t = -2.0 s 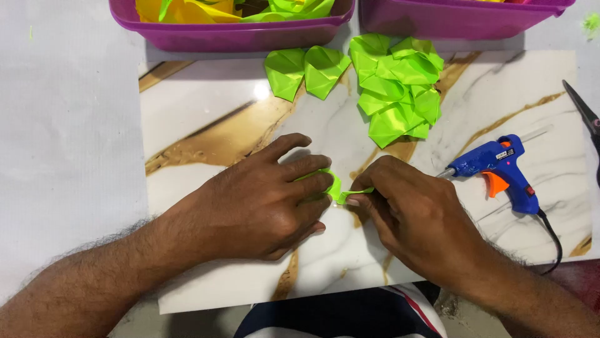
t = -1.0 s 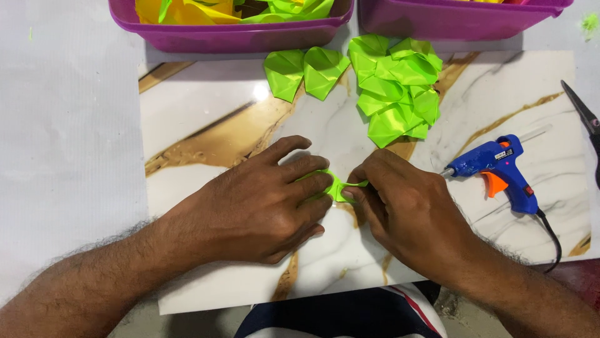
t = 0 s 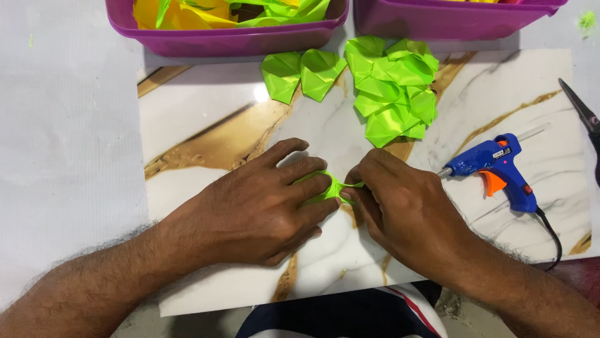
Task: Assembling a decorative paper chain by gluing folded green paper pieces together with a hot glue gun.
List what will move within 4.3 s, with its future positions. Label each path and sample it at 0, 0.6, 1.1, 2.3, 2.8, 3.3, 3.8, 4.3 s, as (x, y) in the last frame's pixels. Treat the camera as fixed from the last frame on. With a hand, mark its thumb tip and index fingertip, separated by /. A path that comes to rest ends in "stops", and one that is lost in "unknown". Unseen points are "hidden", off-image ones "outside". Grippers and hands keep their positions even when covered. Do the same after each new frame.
folded green paper piece: (350, 187) (352, 185) (360, 182) (356, 177) stops
right hand: (346, 194)/(355, 183) (348, 195)/(359, 183) (345, 206)/(342, 188) (349, 212)/(342, 187) (345, 206)/(345, 186) (347, 211)/(341, 193) (350, 219)/(343, 200) (351, 205)/(342, 186)

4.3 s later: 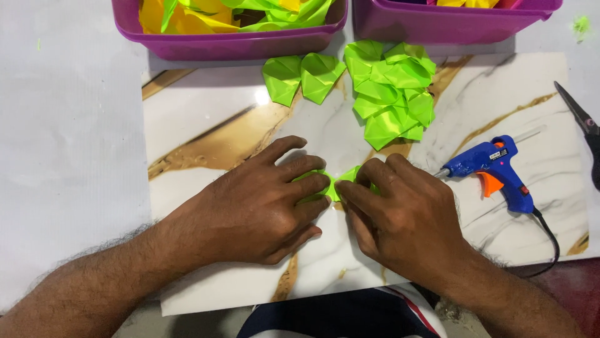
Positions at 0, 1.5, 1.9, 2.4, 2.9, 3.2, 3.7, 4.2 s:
green paper chain: (320, 185) (320, 185) (320, 185) (320, 185) (321, 183) (313, 185) (259, 185) (200, 186)
folded green paper piece: (352, 177) (350, 176) (350, 175) (357, 177) (354, 179) (348, 187) (320, 183) (325, 183)
left hand: (319, 236)/(320, 206) (320, 234)/(328, 190) (322, 236)/(325, 193) (326, 241)/(322, 197) (326, 238)/(324, 192) (324, 231)/(312, 198) (303, 209)/(280, 197) (308, 213)/(312, 194)
right hand: (349, 206)/(340, 187) (344, 204)/(341, 186) (344, 204)/(343, 187) (350, 205)/(351, 188) (352, 209)/(351, 193) (375, 210)/(369, 188) (383, 208)/(382, 188) (471, 185)/(497, 158)

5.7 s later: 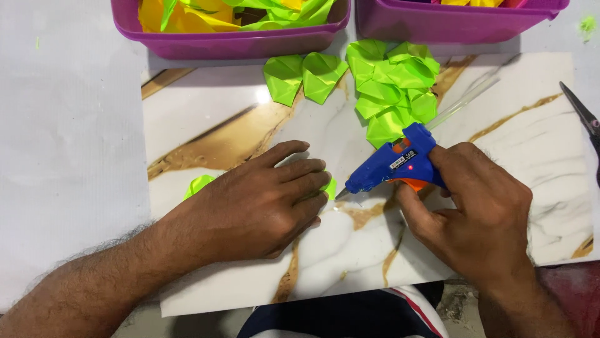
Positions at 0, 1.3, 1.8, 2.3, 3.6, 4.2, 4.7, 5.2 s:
right hand: (404, 183)/(428, 158) (404, 180)/(420, 157) (403, 182)/(418, 161) (406, 182)/(418, 159) (407, 178)/(418, 157) (407, 179)/(420, 156) (409, 175)/(421, 154) (409, 172)/(423, 159)

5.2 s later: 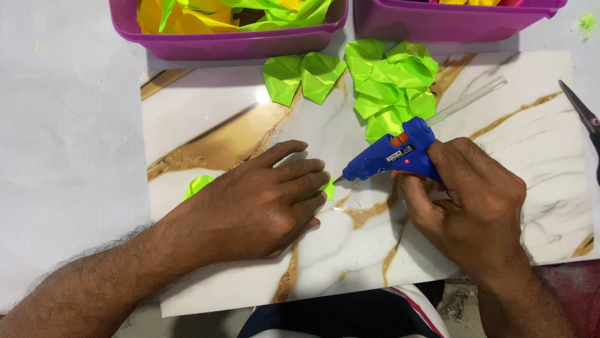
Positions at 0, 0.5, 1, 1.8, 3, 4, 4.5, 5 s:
blue hot glue gun: (400, 156) (400, 156) (402, 159) (397, 164) (397, 169) (400, 158) (429, 149) (450, 158)
right hand: (410, 170)/(423, 156) (408, 170)/(422, 148) (407, 174)/(423, 154) (406, 178)/(419, 151) (404, 178)/(416, 149) (407, 174)/(424, 149) (420, 170)/(451, 149) (437, 179)/(465, 155)

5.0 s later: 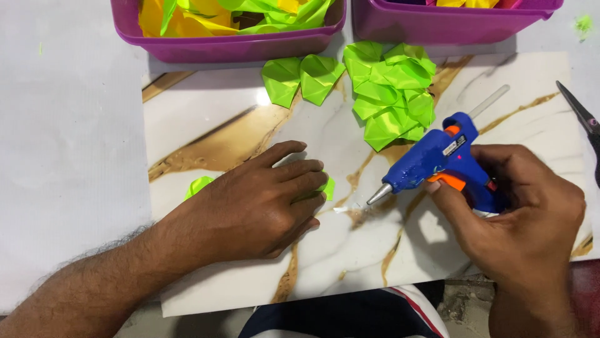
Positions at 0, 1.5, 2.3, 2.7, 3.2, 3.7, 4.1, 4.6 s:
blue hot glue gun: (446, 158) (481, 185) stops
folded green paper piece: (383, 130) (390, 169) (366, 210) (360, 220) (358, 226) (353, 225) (351, 204) (353, 201)
right hand: (434, 179)/(462, 155) (400, 182)/(414, 183) (374, 228)/(379, 217) (377, 231)/(374, 201) (378, 237)/(358, 217) (349, 238)/(348, 209) (349, 217)/(349, 197) (350, 210)/(351, 195)

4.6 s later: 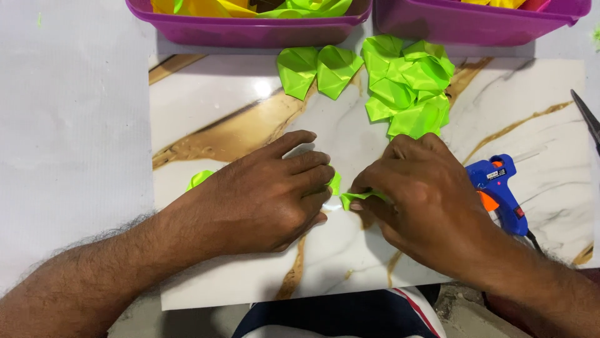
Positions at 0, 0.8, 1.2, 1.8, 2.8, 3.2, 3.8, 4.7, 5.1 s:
folded green paper piece: (363, 197) (368, 192) (368, 189) (368, 187) (365, 183) (364, 184) (362, 183) stops
left hand: (322, 223)/(317, 197) (322, 224)/(320, 196) (323, 225)/(317, 199) (323, 224)/(319, 198) (322, 225)/(319, 196) (322, 225)/(317, 195) (325, 223)/(331, 195) (324, 225)/(330, 196) (324, 225)/(326, 199)
right hand: (359, 205)/(362, 191) (363, 205)/(361, 192) (359, 199)/(354, 185) (360, 197)/(355, 186) (353, 193)/(351, 175) (353, 194)/(349, 174) (353, 194)/(349, 172) (351, 179)/(357, 168) (353, 182)/(358, 173)

